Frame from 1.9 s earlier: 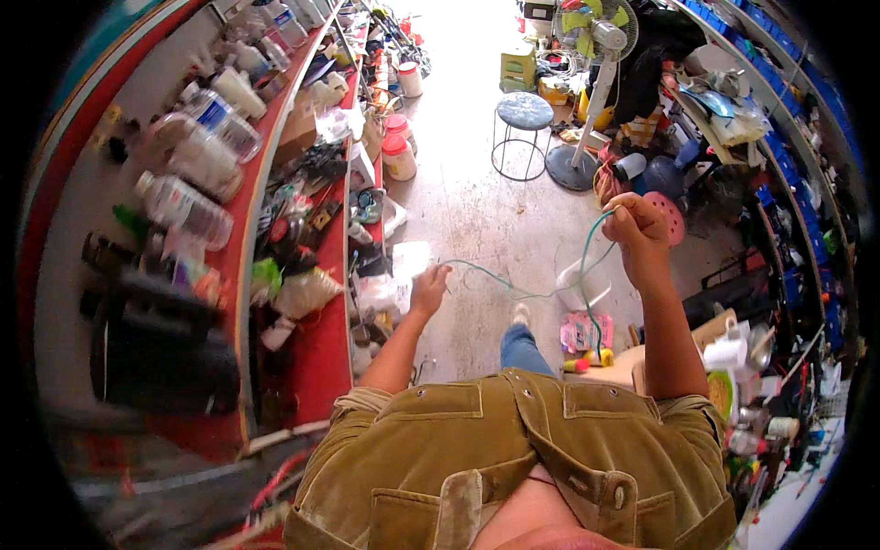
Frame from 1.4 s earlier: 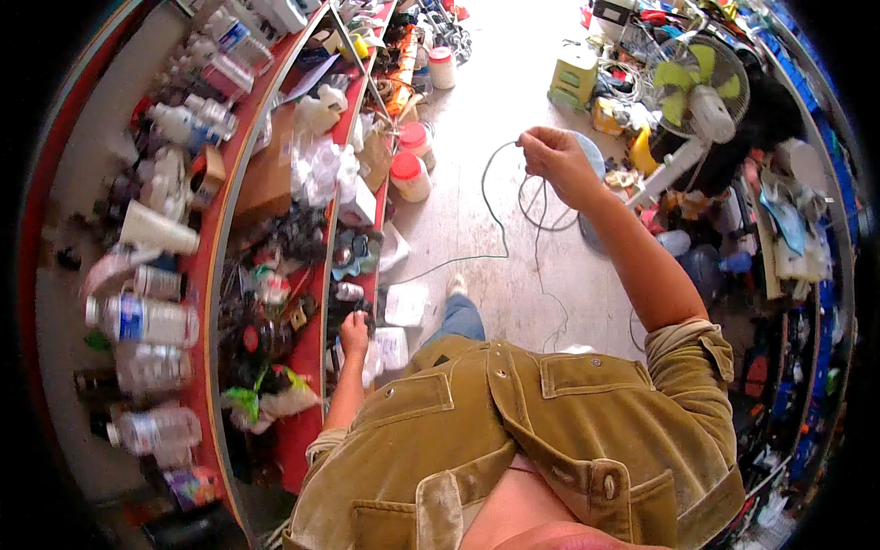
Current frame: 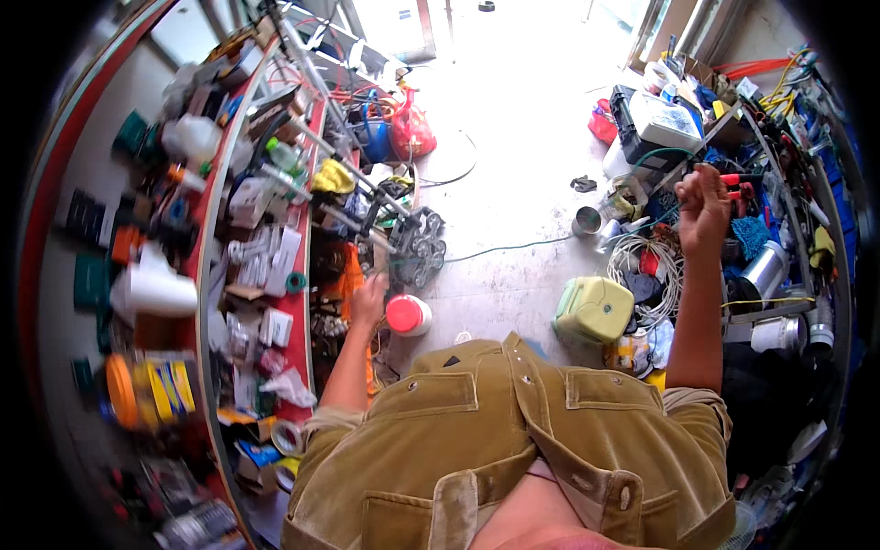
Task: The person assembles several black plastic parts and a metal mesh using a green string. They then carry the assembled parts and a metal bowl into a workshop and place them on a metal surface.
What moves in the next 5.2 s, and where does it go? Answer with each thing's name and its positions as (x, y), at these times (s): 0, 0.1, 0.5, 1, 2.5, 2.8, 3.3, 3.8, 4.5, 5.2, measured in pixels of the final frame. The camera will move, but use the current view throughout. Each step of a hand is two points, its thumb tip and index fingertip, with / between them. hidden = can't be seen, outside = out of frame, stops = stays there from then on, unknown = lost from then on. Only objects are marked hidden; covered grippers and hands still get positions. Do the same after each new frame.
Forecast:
green string: (564, 239) (563, 208) (571, 60) outside outside outside outside outside outside outside
left hand: (382, 278)/(384, 279) (397, 231)/(396, 232) (441, 92)/(440, 99) (461, 21)/(461, 25) outside outside outside outside outside (415, 4)/(414, 6)
right hand: (707, 172)/(700, 168) (714, 143)/(707, 139) (666, 44)/(661, 44) outside outside outside outside outside outside outside

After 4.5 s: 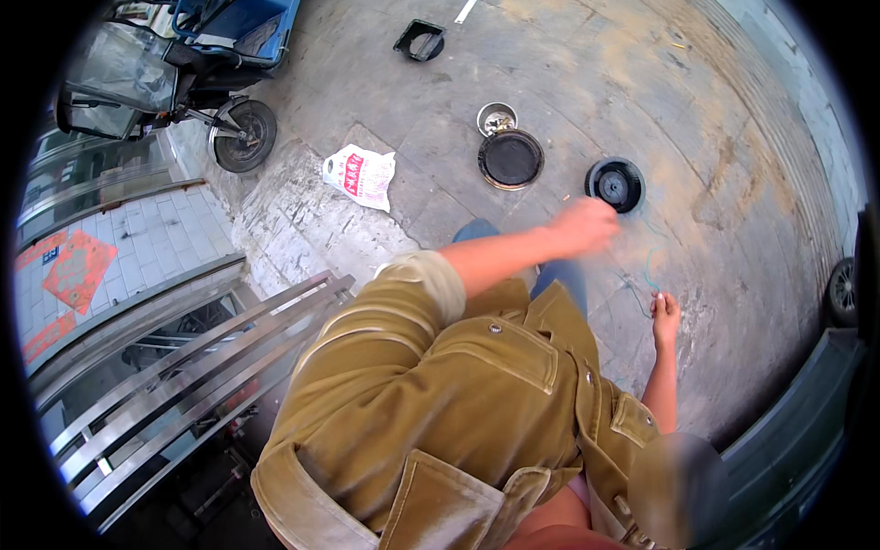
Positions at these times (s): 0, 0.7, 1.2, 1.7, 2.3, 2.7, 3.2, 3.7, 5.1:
green string: (643, 272) (617, 249) (606, 255) (611, 212) (594, 178) (554, 138) (565, 161) (600, 234) (571, 266)
black square plastic duct housing: (419, 41) (419, 41) (419, 41) (426, 38) (464, 14) (562, 76) (577, 135) (586, 188) (604, 246)
left hand: (601, 239)/(612, 228) (398, 80)/(396, 82) (417, 70)/(417, 72) (420, 58)/(423, 61) (452, 16)/(451, 16) (536, 62)/(536, 65) (560, 116)/(562, 116) (570, 199)/(568, 195) (579, 223)/(581, 222)
right hand: (656, 292)/(650, 293) (619, 266)/(616, 268) (611, 260)/(610, 262) (620, 207)/(622, 207) (592, 183)/(594, 182) (563, 147)/(561, 146) (568, 166)/(567, 167) (590, 214)/(591, 211) (609, 268)/(609, 267)

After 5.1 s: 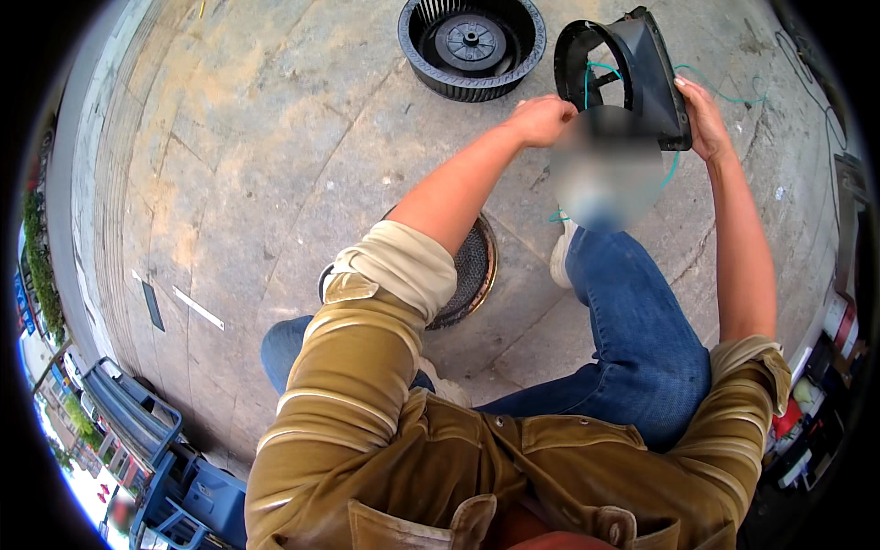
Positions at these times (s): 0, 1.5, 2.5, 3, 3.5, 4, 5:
green string: (674, 165) (646, 98) (639, 102) (645, 90) (635, 89) (556, 132) (535, 148)
black square plastic duct housing: (626, 80) (590, 52) (590, 52) (590, 52) (590, 52) (537, 57) (489, 46)
black blower fan wheel: (472, 44) (469, 40) (436, 44) (391, 62) (396, 65) (395, 97) (405, 68)
round metal mesh filter: (465, 272) (465, 272) (465, 272) (465, 272) (465, 272) (465, 272) (420, 278)
left hand: (572, 129)/(567, 124) (478, 89)/(485, 71) (411, 12)/(410, 19) (337, 54)/(350, 60) (369, 69)/(383, 69) (218, 123)/(223, 111) (387, 249)/(383, 239)
right hand: (678, 80)/(667, 76) (561, 123)/(543, 113) (534, 105)/(530, 103) (466, 64)/(464, 61) (435, 69)/(423, 66) (371, 38)/(361, 12) (314, 140)/(328, 144)

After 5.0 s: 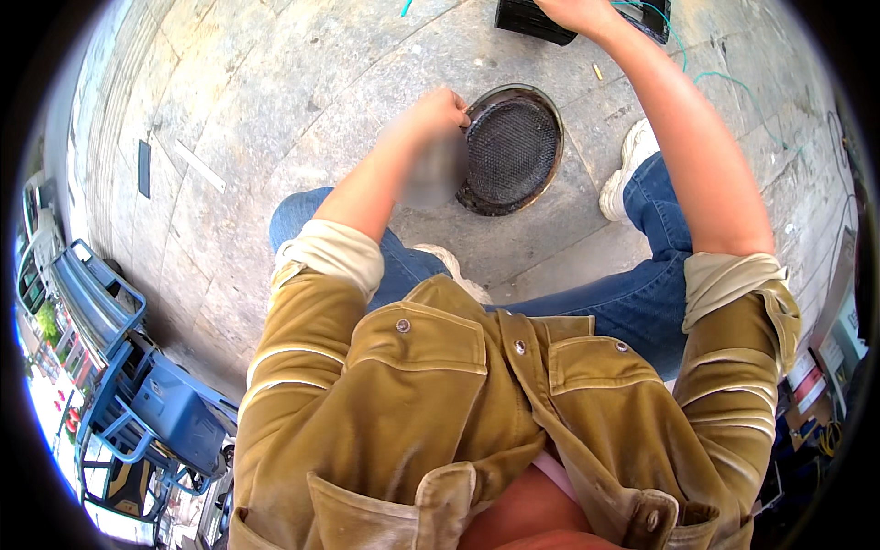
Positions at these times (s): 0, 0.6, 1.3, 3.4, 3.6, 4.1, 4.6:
green string: (687, 66) (671, 16) (675, 17) outside outside outside outside
round metal mesh filter: (509, 150) (346, 36) (335, 17) (329, 50) (328, 59) stops
left hand: (463, 123)/(458, 114) (270, 54)/(269, 52) (255, 31)/(254, 32) (273, 74)/(266, 75) (262, 92)/(247, 95) (198, 163)/(196, 168) (135, 258)/(132, 269)
right hand: outside outside (435, 24)/(437, 25) outside outside outside outside

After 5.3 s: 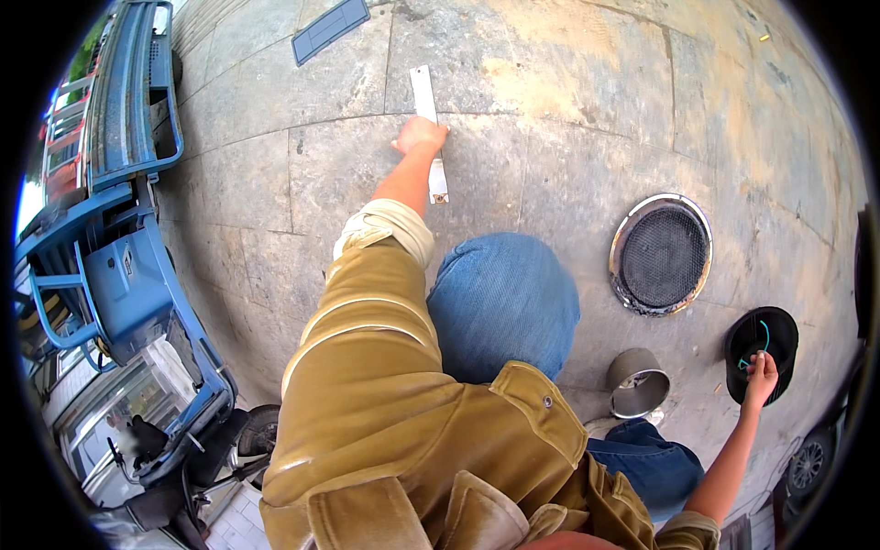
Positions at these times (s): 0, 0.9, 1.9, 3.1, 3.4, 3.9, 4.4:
green string: (759, 346) (748, 365) (785, 348) (765, 371) (777, 369) (762, 368) (757, 365)
long flat metal strip: (429, 133) (581, 84) (733, 315) (735, 345) (739, 340) (713, 316) (719, 329)
left hand: (450, 130)/(425, 130) (576, 90)/(580, 81) (738, 334)/(737, 328) (720, 352)/(730, 338) (714, 337)/(724, 322) (636, 82)/(634, 72) (375, 35)/(354, 25)
right hand: (762, 353)/(758, 351) (753, 377)/(751, 370) (775, 365)/(772, 360) (767, 374)/(771, 372) (785, 375)/(789, 370) (775, 375)/(778, 366) (775, 377)/(775, 372)

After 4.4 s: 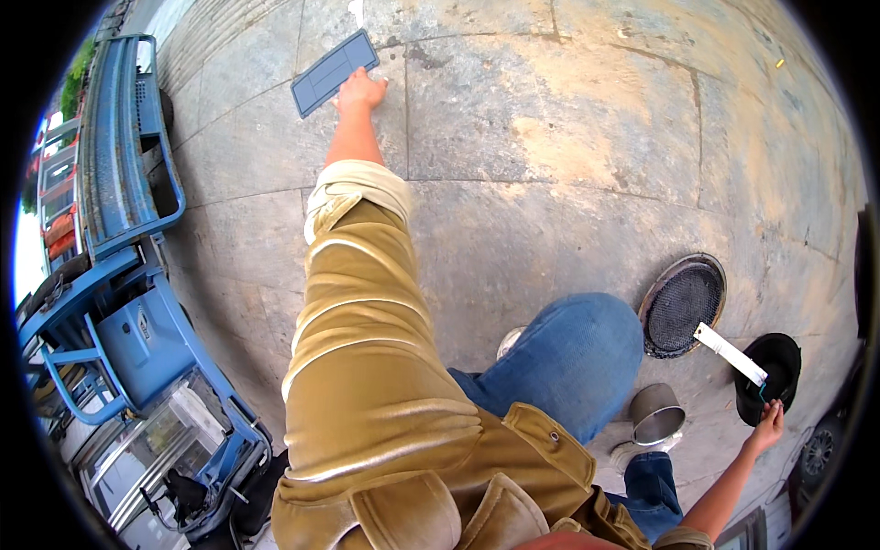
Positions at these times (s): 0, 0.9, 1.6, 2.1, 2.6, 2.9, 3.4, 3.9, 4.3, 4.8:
green string: (763, 393) (763, 416) (771, 400) (756, 410) (759, 415) (756, 413) (765, 404) (771, 403) (767, 402) (758, 472)
long flat metal strip: (730, 353) (729, 365) (731, 353) (739, 372) (751, 402) (748, 401) (729, 388) (732, 392) (737, 403) (743, 416)
dark gray rectangular cover plate: (333, 71) (340, 71) (549, 274) (538, 248) (569, 284) (569, 284) (567, 278) (605, 303) (687, 361) (701, 414)
left hand: (386, 80)/(360, 68) (382, 78)/(372, 61) (495, 211)/(501, 183) (528, 211)/(530, 190) (604, 264)/(605, 238) (573, 282)/(544, 253) (558, 302)/(537, 271) (562, 305)/(573, 290) (644, 358)/(658, 343) (665, 414)/(675, 399)
right hand: (778, 404)/(779, 399) (779, 428)/(780, 422) (784, 418)/(786, 409) (759, 433)/(763, 421) (760, 427)/(763, 414) (754, 425)/(758, 413) (753, 415)/(756, 403) (759, 413)/(761, 401) (760, 411)/(762, 401) (767, 412)/(766, 407)

